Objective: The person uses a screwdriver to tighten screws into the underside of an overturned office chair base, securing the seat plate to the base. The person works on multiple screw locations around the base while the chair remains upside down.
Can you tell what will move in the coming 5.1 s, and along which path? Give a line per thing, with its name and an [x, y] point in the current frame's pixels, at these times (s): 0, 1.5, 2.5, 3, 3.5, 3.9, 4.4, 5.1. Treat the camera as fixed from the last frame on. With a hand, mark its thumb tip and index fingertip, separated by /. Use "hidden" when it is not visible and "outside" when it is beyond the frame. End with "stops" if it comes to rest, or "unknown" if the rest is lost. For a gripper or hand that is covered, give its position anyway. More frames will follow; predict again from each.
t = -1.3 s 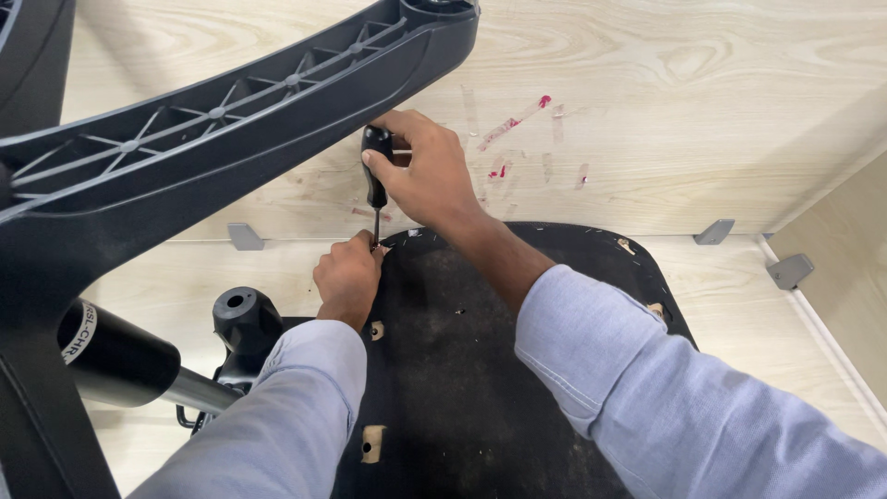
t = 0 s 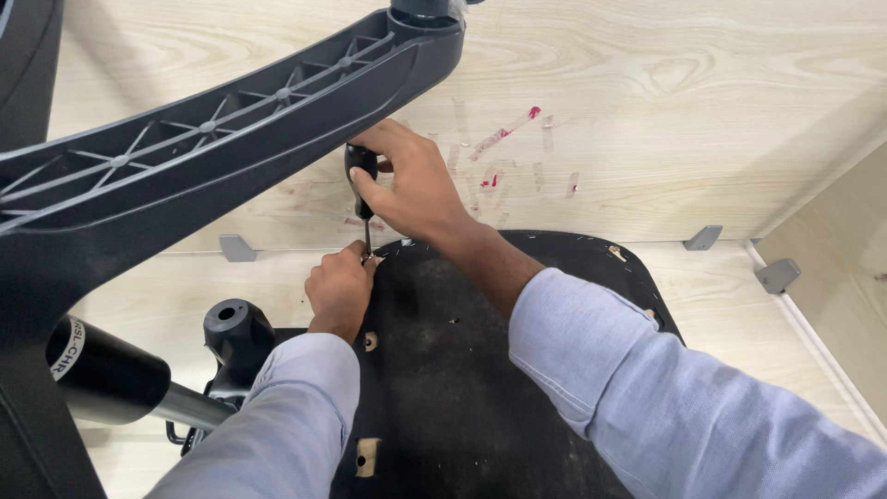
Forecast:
right hand: [352, 171]/[343, 136] [360, 172]/[361, 135] [357, 162]/[362, 134] [348, 171]/[354, 138] [369, 162]/[364, 130] [379, 164]/[380, 134] [371, 168]/[377, 129] [366, 158]/[361, 128]

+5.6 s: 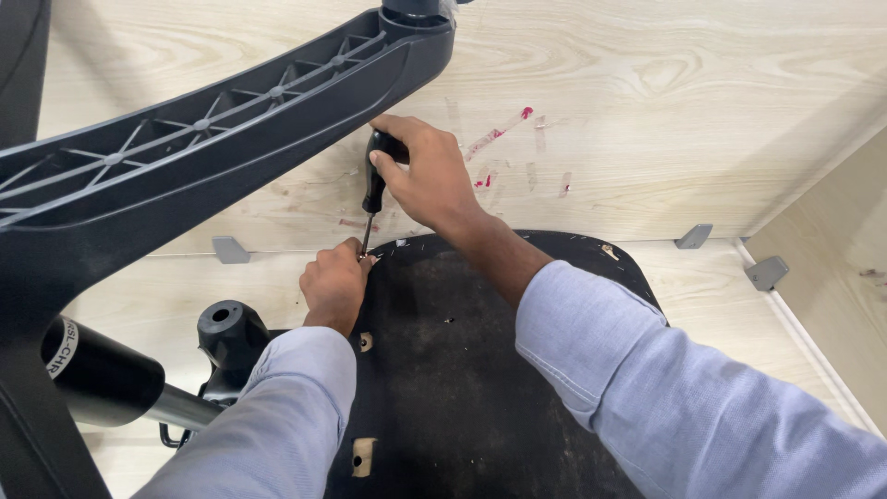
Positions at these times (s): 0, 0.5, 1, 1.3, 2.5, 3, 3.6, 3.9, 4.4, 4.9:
right hand: [371, 150]/[371, 115] [370, 148]/[370, 116] [361, 158]/[362, 127] [371, 165]/[376, 129] [347, 158]/[357, 130] [362, 158]/[373, 126] [348, 171]/[361, 136] [354, 176]/[350, 131] [357, 168]/[359, 130] [350, 170]/[356, 132]

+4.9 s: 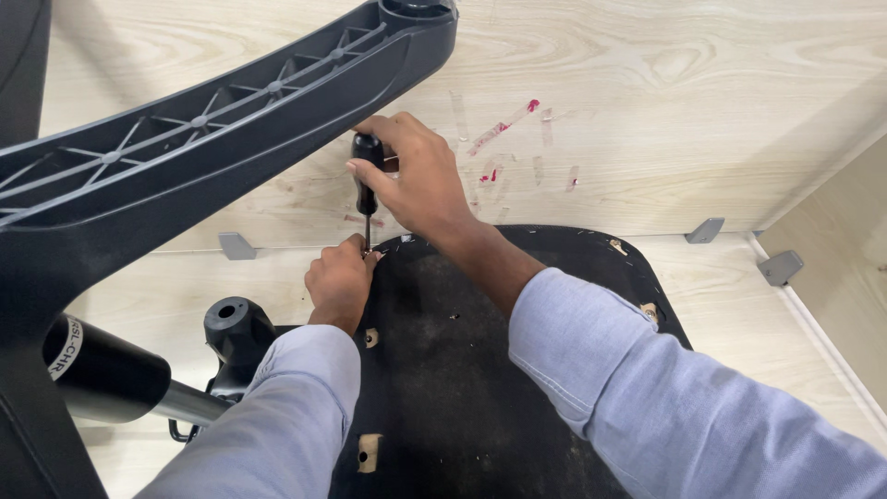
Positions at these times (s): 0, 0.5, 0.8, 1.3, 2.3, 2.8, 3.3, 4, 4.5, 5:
right hand: [351, 165]/[356, 127] [357, 158]/[360, 129] [358, 158]/[354, 123] [357, 157]/[355, 122] [350, 166]/[350, 135] [376, 158]/[378, 124] [354, 166]/[363, 126] [342, 153]/[351, 126] [354, 145]/[352, 116] [356, 154]/[360, 134]

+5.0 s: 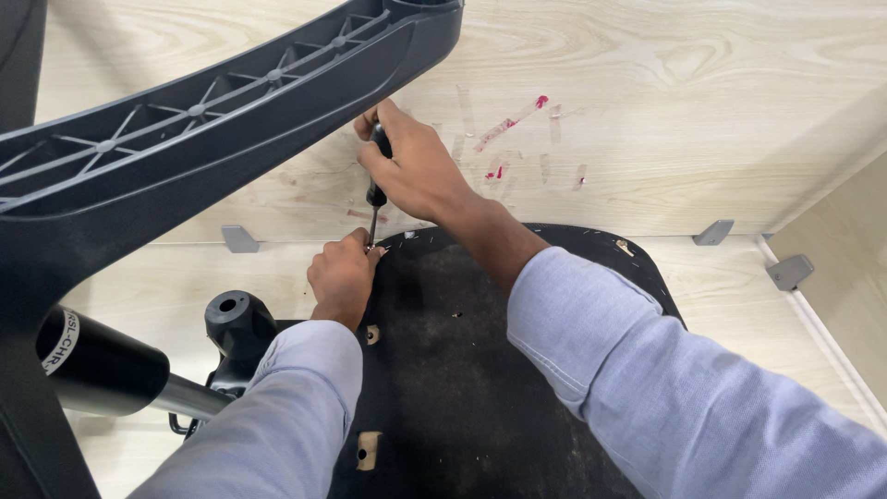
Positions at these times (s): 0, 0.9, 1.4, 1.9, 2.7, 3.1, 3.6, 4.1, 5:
right hand: [364, 152]/[368, 132] [364, 163]/[378, 144] [322, 157]/[346, 141] [352, 158]/[369, 145] [343, 163]/[358, 152] [356, 157]/[354, 133] [329, 122]/[361, 169] [358, 129]/[377, 139] [337, 157]/[343, 116]

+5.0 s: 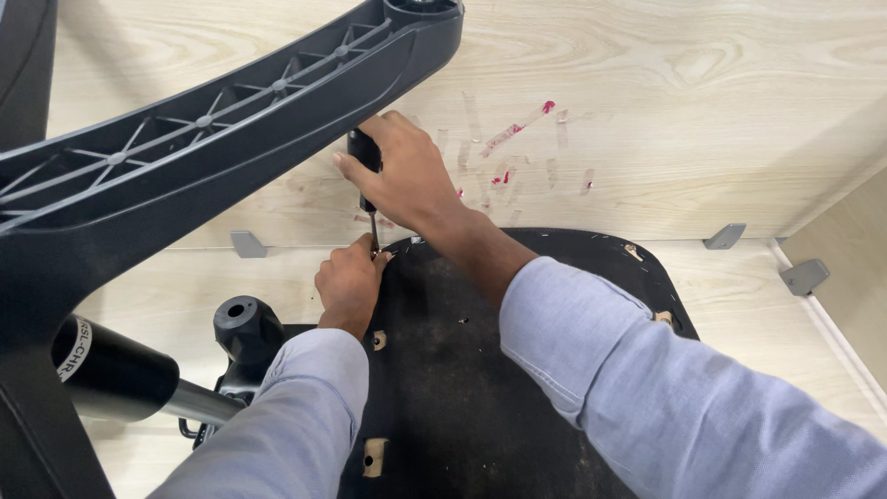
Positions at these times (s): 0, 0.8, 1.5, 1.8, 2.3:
right hand: [342, 162]/[348, 120] [350, 156]/[355, 124] [330, 164]/[340, 153] [345, 160]/[348, 132] [342, 161]/[346, 141]

